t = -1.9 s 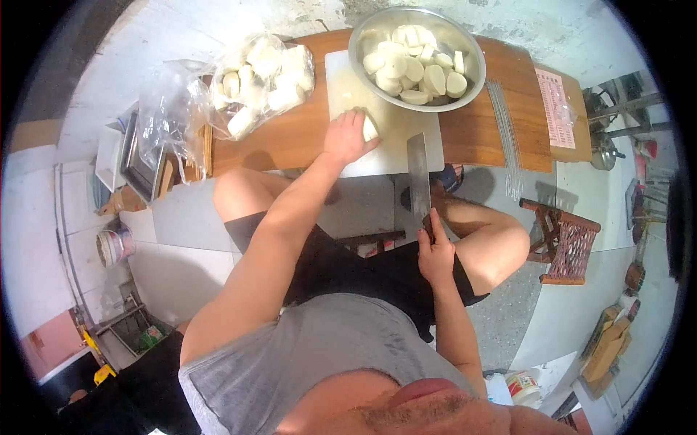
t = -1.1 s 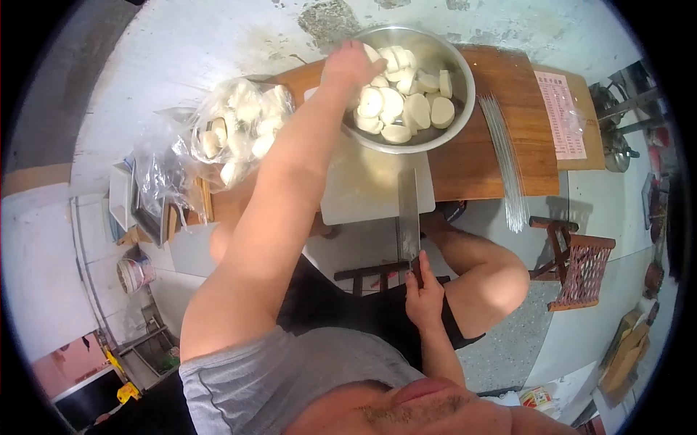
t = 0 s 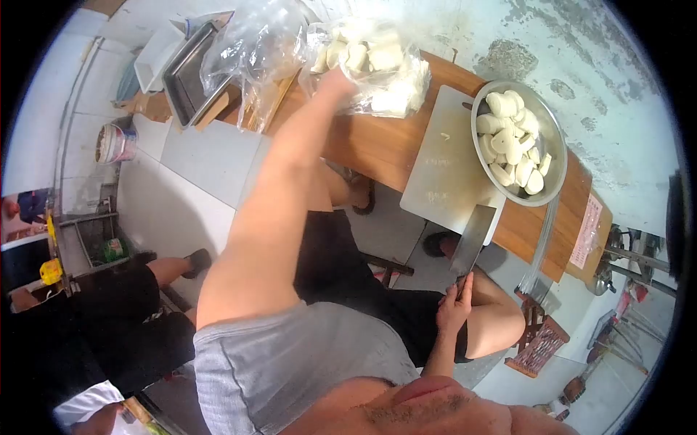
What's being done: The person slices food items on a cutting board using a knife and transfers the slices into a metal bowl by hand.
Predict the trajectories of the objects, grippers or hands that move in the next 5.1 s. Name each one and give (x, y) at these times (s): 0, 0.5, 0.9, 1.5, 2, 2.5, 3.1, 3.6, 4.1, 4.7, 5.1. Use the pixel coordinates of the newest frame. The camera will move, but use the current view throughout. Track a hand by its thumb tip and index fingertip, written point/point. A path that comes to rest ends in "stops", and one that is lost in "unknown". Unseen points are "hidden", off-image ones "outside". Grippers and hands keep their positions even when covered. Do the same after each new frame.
steel cleaver: (470, 245) (474, 245) (471, 246) (472, 246) (473, 245) (472, 246) (472, 244) (469, 251) (468, 256) (476, 259) (474, 265)
white steamed bun: (383, 52) (358, 65) (355, 115) (408, 153) (439, 154) (448, 179) stops
left hand: (359, 85)/(347, 73) (355, 66)/(335, 57) (336, 111)/(343, 103) (384, 139)/(402, 139) (446, 165)/(438, 150) (445, 204)/(445, 167) (421, 195)/(416, 190) (418, 216)/(419, 210) (416, 229)/(416, 225) (390, 213)/(389, 208) (392, 218)/(393, 211)

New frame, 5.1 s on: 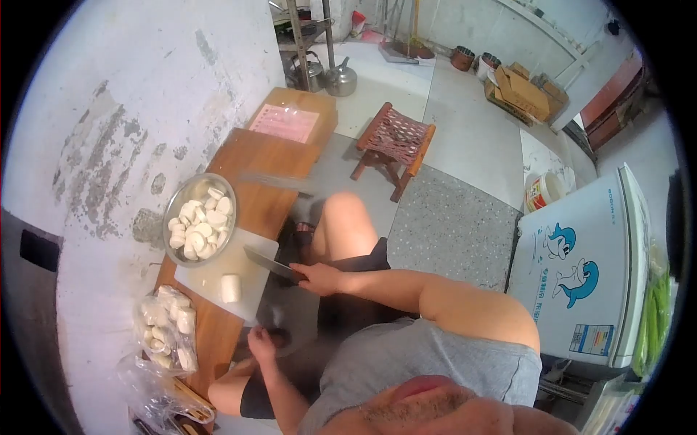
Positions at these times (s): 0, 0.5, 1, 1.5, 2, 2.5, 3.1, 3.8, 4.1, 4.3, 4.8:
steel cleaver: (274, 266) (274, 268) (268, 267) (271, 269) (273, 269) (273, 269) (271, 269) (229, 293) stops
left hand: (262, 328)/(258, 326) (252, 322)/(251, 320) (264, 319)/(261, 318) (257, 322)/(257, 320) outside (216, 365)/(221, 368) (240, 306)/(225, 306) (238, 296)/(220, 293) stops
right hand: (301, 284)/(291, 263) (301, 287)/(293, 264) (302, 287)/(293, 267) (301, 286)/(291, 265) (300, 280)/(291, 264) (301, 284)/(289, 265) (302, 285)/(291, 264) (265, 298)/(247, 287) stops

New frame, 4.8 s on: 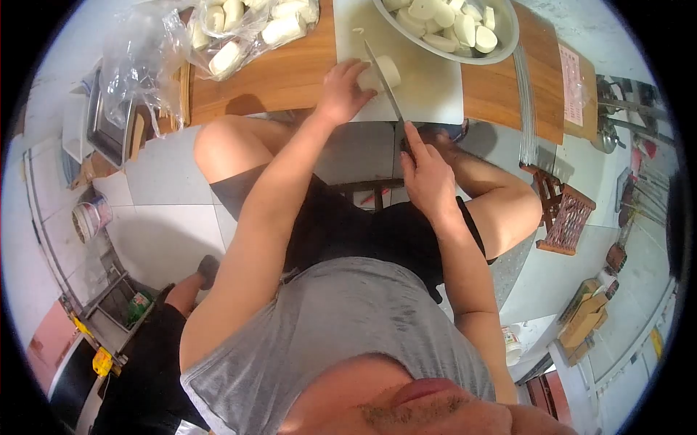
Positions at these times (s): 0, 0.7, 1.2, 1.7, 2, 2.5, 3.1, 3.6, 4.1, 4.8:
steel cleaver: (387, 90) (387, 88) (386, 87) (387, 92) (382, 79) (384, 86) (378, 71) (384, 90) (382, 83) (403, 89)
left hand: (373, 92)/(364, 63) (371, 78)/(367, 65) (367, 77)/(366, 62) (373, 77)/(370, 65) (374, 76)/(370, 65) (373, 75)/(369, 65) (374, 77)/(369, 66) (372, 77)/(369, 63) (376, 80)/(366, 64) (388, 82)/(377, 64)
right hand: (405, 157)/(408, 126) (404, 157)/(406, 125) (404, 156)/(405, 124) (404, 160)/(407, 127) (400, 147)/(403, 114) (399, 148)/(402, 117) (395, 136)/(396, 106) (397, 145)/(399, 117) (398, 145)/(402, 114) (420, 153)/(426, 122)

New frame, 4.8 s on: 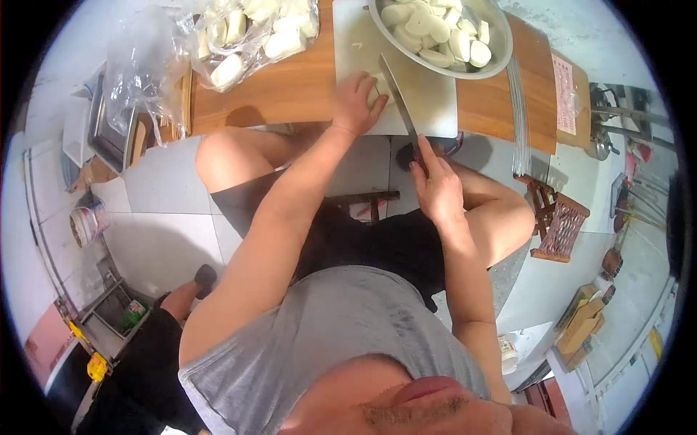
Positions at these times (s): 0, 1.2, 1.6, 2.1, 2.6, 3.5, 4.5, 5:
steel cleaver: (400, 104) (399, 106) (396, 102) (390, 90) (392, 94) (394, 116) (376, 118) (373, 111)
left hand: (385, 98)/(375, 79) (383, 94)/(383, 81) (383, 93)/(383, 81) (383, 94)/(382, 81) (384, 95)/(383, 81) (361, 101)/(353, 82) (361, 101)/(358, 86) (362, 102)/(357, 86)
right hand: (415, 166)/(421, 136) (412, 169)/(416, 139) (409, 160)/(414, 132) (405, 146)/(408, 120) (404, 149)/(407, 123) (406, 182)/(413, 152) (385, 182)/(389, 150) (386, 180)/(391, 149)

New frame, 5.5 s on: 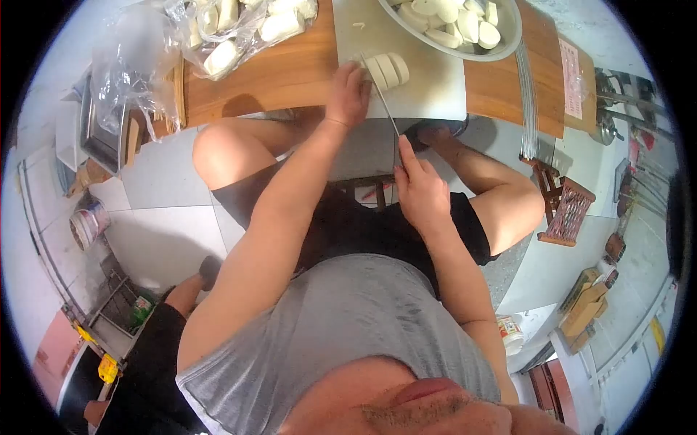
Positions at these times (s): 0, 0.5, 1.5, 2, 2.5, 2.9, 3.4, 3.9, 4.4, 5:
steel cleaver: (382, 100) (378, 94) (377, 94) (382, 104) (438, 134) (451, 130) (454, 131) (450, 121) (442, 117) (439, 118)
white steamed bun: (386, 72) (385, 72) (384, 72) (385, 71) (385, 70) (389, 66) (400, 52) outside outside outside
left hand: (367, 84)/(364, 69) (367, 83)/(365, 71) (365, 81)/(364, 69) (363, 83)/(362, 68) (387, 83)/(370, 54) (411, 87)/(395, 50) (431, 71)/(407, 34) outside (498, 7)/outside (261, 52)/(259, 52)
right hand: (397, 171)/(401, 139) (391, 160)/(395, 128) (387, 149)/(390, 119) (397, 168)/(400, 136) (439, 197)/(451, 171) (447, 184)/(460, 161) (450, 182)/(464, 157) (447, 179)/(460, 153) (441, 178)/(449, 152) (440, 173)/(451, 149)

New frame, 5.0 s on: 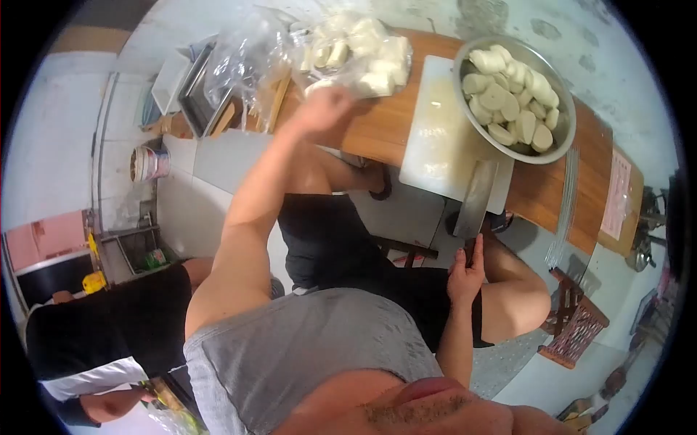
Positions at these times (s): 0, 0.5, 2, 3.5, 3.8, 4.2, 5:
steel cleaver: (475, 204) (475, 207) (473, 208) (458, 116) (462, 128) (478, 158) (430, 162)
white steamed bun: (366, 37) (366, 37) (331, 117) (342, 100) (351, 100) (357, 98) (351, 97)
left hand: (350, 101)/(349, 100) (330, 56)/(322, 42) (290, 137)/(311, 135) (303, 104)/(321, 94) (311, 104)/(327, 92) (318, 100)/(333, 89) (313, 102)/(328, 92)
right hand: (459, 253)/(476, 236) (458, 255)/(477, 237) (461, 247)/(477, 228) (472, 163)/(483, 145) (478, 160)/(486, 143) (496, 198)/(503, 183) (419, 200)/(424, 202)

